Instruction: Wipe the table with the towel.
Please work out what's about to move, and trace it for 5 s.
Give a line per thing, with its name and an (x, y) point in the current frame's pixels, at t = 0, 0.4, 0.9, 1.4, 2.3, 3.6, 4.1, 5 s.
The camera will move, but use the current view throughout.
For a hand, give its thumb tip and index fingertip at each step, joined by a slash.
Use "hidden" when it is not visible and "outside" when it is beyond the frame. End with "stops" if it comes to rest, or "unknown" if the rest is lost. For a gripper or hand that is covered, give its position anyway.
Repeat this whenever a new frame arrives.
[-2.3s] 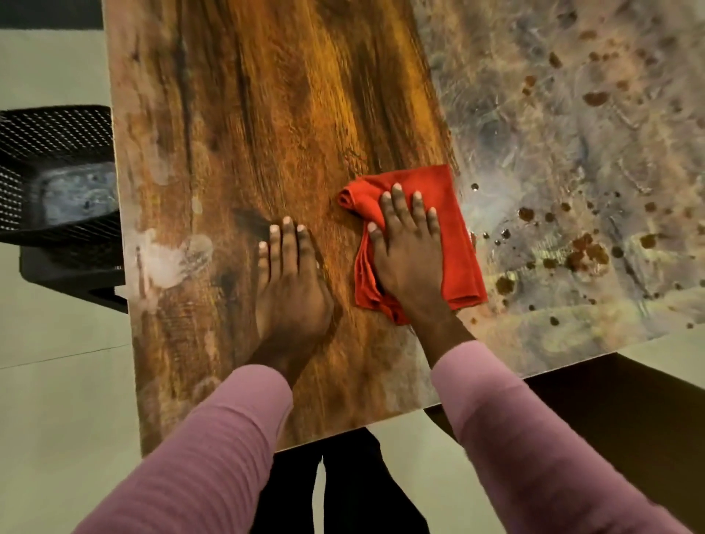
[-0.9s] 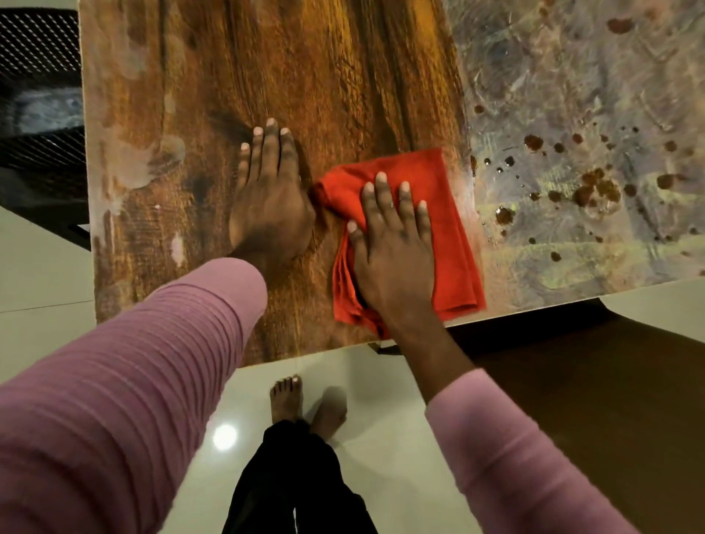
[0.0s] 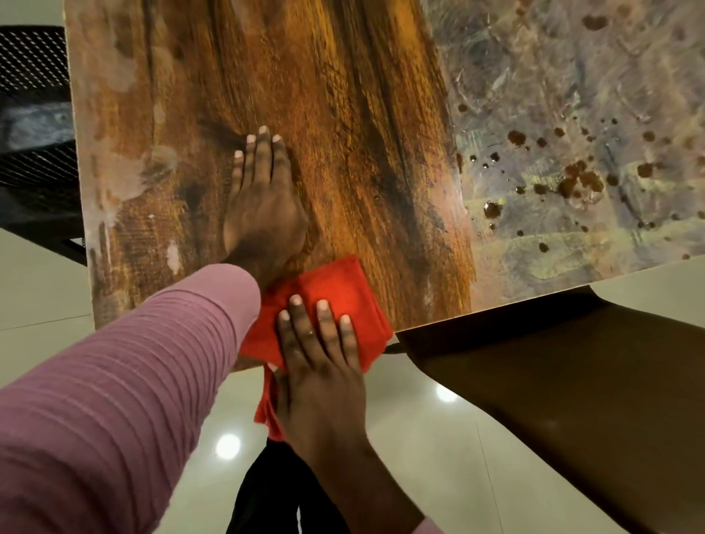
red towel: (316, 336) (365, 317) (457, 281) (457, 279) (506, 262) (475, 235) (480, 200) (460, 143)
left hand: (286, 184)/(272, 135) (289, 185)/(273, 136) (302, 184)/(287, 131) (355, 164)/(333, 126) (365, 162)/(336, 126) (359, 167)/(334, 132) (364, 167)/(335, 136) (362, 176)/(335, 147)
right hand: (274, 362)/(284, 312) (328, 329)/(342, 290) (421, 264)/(437, 234) (425, 288)/(430, 256) (475, 252)/(485, 224) (434, 216)/(435, 187) (442, 181)/(442, 156) (419, 126)/(423, 107)

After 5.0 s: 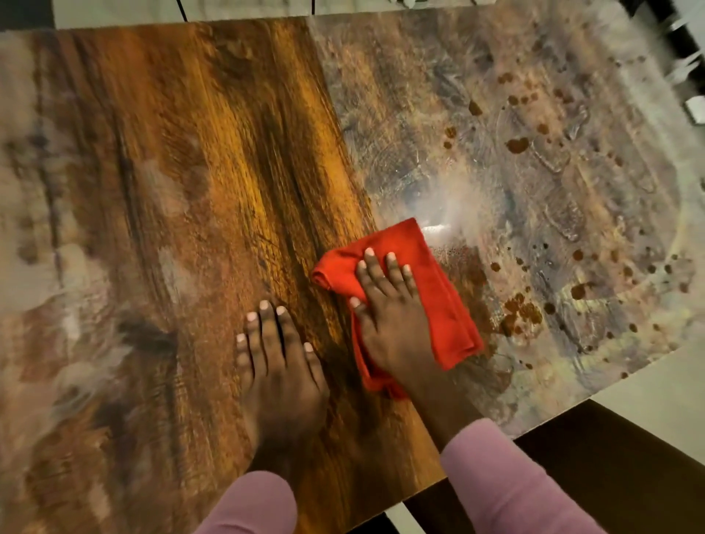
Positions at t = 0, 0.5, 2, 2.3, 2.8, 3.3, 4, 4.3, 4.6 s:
red towel: (399, 305) (395, 279) (386, 202) (413, 170) (411, 147) (396, 123) (363, 113) (390, 93) (346, 84)
left hand: (303, 349)/(273, 316) (304, 349)/(275, 316) (282, 182)/(253, 156) (281, 179)/(252, 154) (281, 179)/(254, 154) (282, 179)/(255, 157) (280, 81)/(259, 58) (285, 83)/(261, 57) (285, 85)/(260, 57)
right hand: (356, 296)/(360, 262) (354, 269)/(357, 237) (346, 188)/(348, 165) (378, 140)/(395, 120) (380, 116)/(398, 98) (368, 91)/(384, 72) (324, 88)/(328, 64) (360, 59)/(372, 39) (311, 59)/(312, 35)

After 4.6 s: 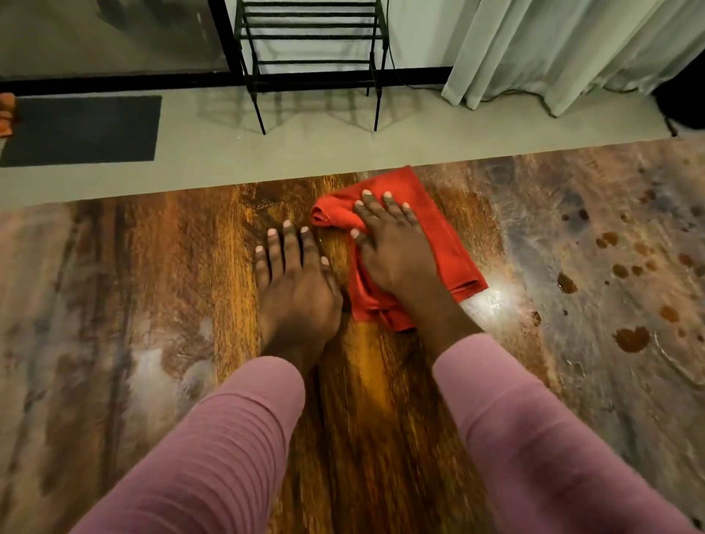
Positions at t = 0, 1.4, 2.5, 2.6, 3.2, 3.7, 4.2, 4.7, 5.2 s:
red towel: (397, 248) (439, 231) (467, 231) (510, 218) (533, 204) (546, 228) (558, 263) (564, 300) (562, 344)
left hand: (322, 260)/(298, 225) (320, 261)/(297, 228) (422, 260)/(400, 227) (429, 262)/(403, 231) (427, 262)/(404, 231) (427, 262)/(404, 232) (432, 263)/(407, 233) stops
right hand: (356, 225)/(361, 195) (398, 211)/(405, 180) (436, 215)/(438, 185) (483, 197)/(486, 173) (507, 184)/(516, 162) (512, 210)/(517, 183) (515, 244)/(520, 212) (520, 279)/(525, 243) (515, 322)/(520, 282)

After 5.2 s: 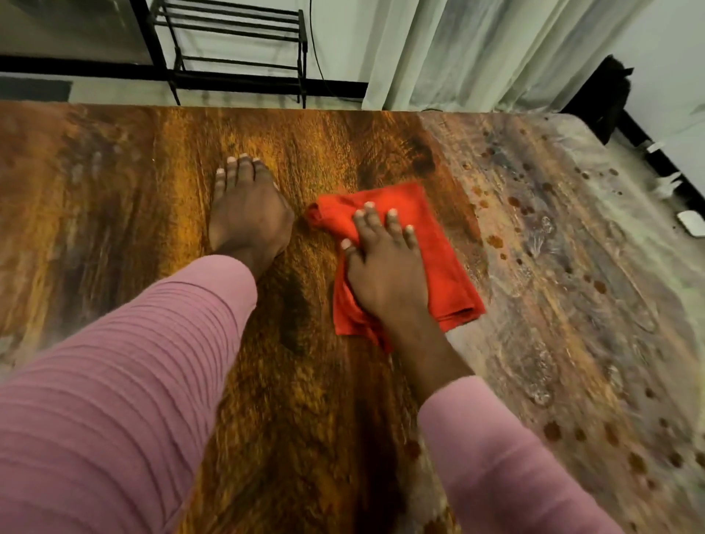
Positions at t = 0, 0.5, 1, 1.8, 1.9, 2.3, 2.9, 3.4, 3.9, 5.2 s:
red towel: (397, 262) (408, 324) (417, 329) (442, 388) (440, 417) (444, 463) outside outside outside outside
left hand: (274, 185)/(251, 159) (276, 187)/(255, 161) (299, 335)/(280, 294) (309, 334)/(287, 286) (309, 335)/(286, 286) (307, 332)/(285, 286) (307, 334)/(286, 289) (311, 335)/(293, 290) (317, 522)/(301, 445) (371, 529)/(337, 456)
right hand: (349, 239)/(360, 206) (357, 298)/(364, 260) (370, 309)/(377, 271) (390, 364)/(403, 318) (383, 405)/(390, 349) (384, 444)/(398, 385) outside/(395, 473) outside outside outside

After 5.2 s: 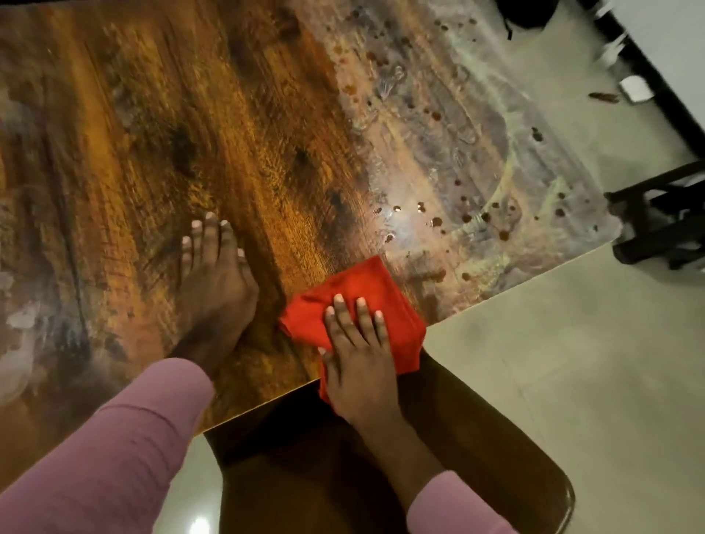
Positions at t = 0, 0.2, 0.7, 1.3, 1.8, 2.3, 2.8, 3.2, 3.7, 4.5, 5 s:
red towel: (357, 325) (422, 296) (431, 283) (457, 238) (439, 209) (426, 184) (413, 159) (396, 152) (391, 130) (368, 92) (359, 78)
left hand: (235, 251)/(216, 225) (295, 234)/(279, 207) (318, 203)/(293, 180) (323, 201)/(297, 181) (322, 201)/(297, 181) (326, 200)/(298, 181) (326, 196)/(299, 177) (317, 190)/(297, 182) (321, 118)/(293, 99) stops
right hand: (321, 345)/(330, 308) (400, 309)/(406, 278) (412, 293)/(412, 267) (424, 223)/(428, 201) (408, 192)/(409, 168) (393, 168)/(397, 146) (380, 140)/(384, 121) (365, 139)/(364, 116) (358, 120)/(354, 97) (332, 73)/(338, 51) (325, 57)/(332, 35)

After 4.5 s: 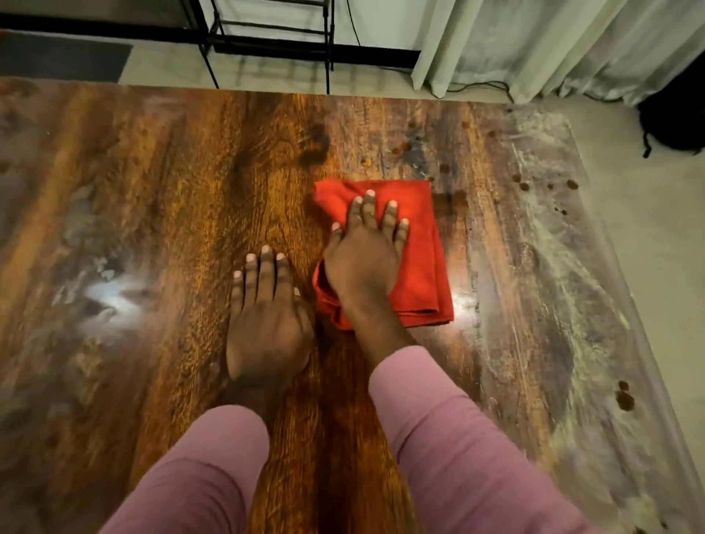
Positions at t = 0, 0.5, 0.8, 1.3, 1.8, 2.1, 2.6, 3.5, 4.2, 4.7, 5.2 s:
red towel: (383, 253) (381, 230) (410, 212) (406, 189) (401, 159) (355, 139) (350, 132) (455, 144) (449, 161) (487, 163) (507, 180)
left hand: (296, 290)/(276, 252) (296, 289)/(277, 251) (295, 288)/(275, 249) (296, 287)/(278, 254) (316, 191)/(299, 163) (316, 199)/(302, 165) (316, 195)/(301, 163) (322, 194)/(303, 167) (326, 195)/(306, 169) (385, 218)/(366, 188) (385, 220)/(366, 190)
right hand: (339, 223)/(362, 194) (341, 199)/(364, 172) (386, 179)/(406, 158) (383, 157)/(400, 139) (375, 128)/(390, 110) (312, 119)/(323, 95) (306, 111)/(316, 87) (430, 117)/(447, 100) (412, 145)/(416, 119) (459, 142)/(468, 119) (478, 154)/(492, 134)

